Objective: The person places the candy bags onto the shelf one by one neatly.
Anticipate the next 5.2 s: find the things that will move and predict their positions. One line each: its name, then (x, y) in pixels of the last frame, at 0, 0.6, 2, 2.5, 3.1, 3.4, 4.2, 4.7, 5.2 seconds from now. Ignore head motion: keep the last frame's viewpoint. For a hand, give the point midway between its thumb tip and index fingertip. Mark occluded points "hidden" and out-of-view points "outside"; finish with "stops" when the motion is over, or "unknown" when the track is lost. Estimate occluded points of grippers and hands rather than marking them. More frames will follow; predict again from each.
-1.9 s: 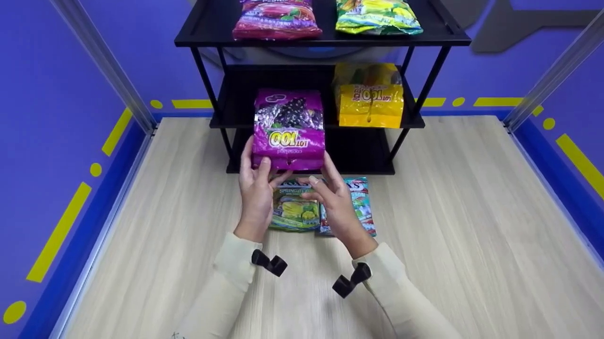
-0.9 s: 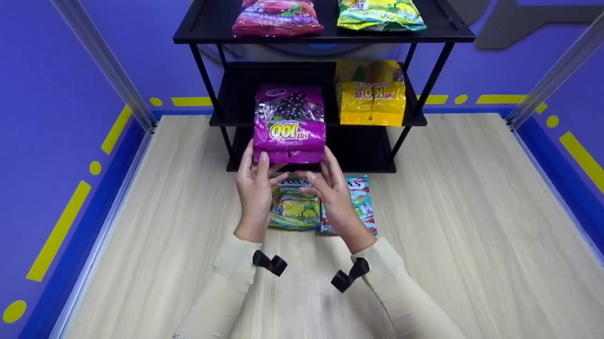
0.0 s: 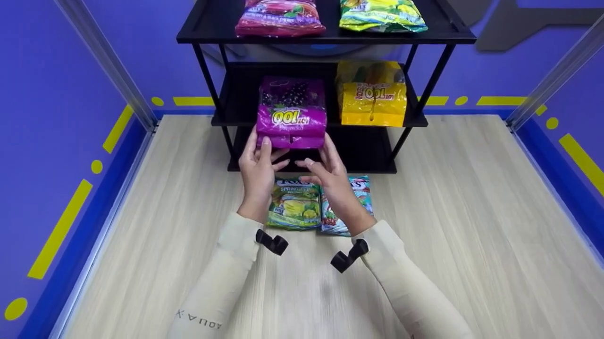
purple Lot 100 candy bag: (292, 112) (293, 109) (293, 101) (292, 98) (291, 94) stops
left hand: (265, 135) (268, 134) (281, 135) (283, 132) (283, 128) (283, 128) (308, 159) (320, 180) (325, 190)
right hand: (319, 146) (326, 144) (319, 134) (316, 132) (315, 128) (313, 129) (335, 163) (359, 178) (374, 184)

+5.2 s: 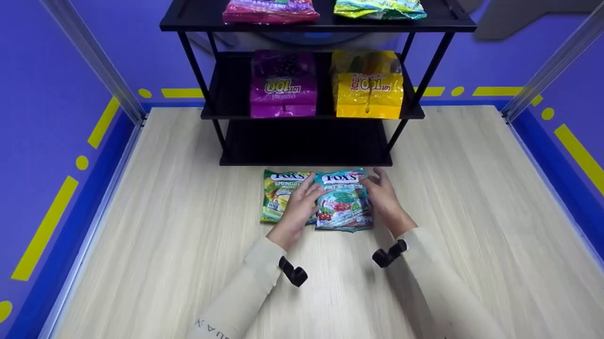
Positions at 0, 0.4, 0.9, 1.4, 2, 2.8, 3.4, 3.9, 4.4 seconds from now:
teal Fox's mint candy bag: (343, 200) (343, 198) (348, 192) (352, 178) (345, 172) (343, 171) (345, 168) stops
left hand: (320, 184) (323, 186) (326, 186) (337, 191) (329, 183) (330, 177) (330, 180) (329, 185) (332, 188)
right hand: (369, 177) (361, 184) (367, 186) (372, 175) (367, 178) (368, 186) (370, 182) (377, 184) (377, 189)

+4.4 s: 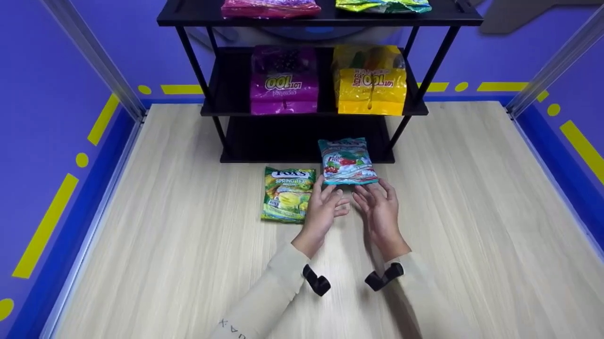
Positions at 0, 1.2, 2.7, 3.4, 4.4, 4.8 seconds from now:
teal Fox's mint candy bag: (347, 161) (346, 153) (344, 141) stops
left hand: (333, 186) (331, 176) (331, 170) (332, 168) (301, 174) (293, 168)
right hand: (379, 186) (374, 180) (373, 171) (379, 176) (333, 188) (318, 190)

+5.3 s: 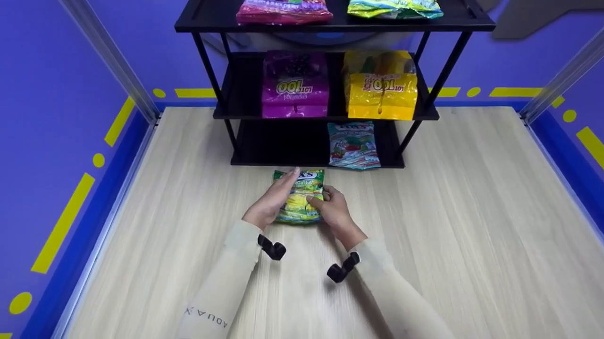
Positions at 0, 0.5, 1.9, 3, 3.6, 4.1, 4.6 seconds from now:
green Fox's candy bag: (299, 196) (300, 195) (294, 173) (292, 175) (292, 174) (293, 168) (294, 163)
left hand: (301, 173) (285, 176) (283, 183) (279, 193) (277, 196) (277, 193) (278, 187)

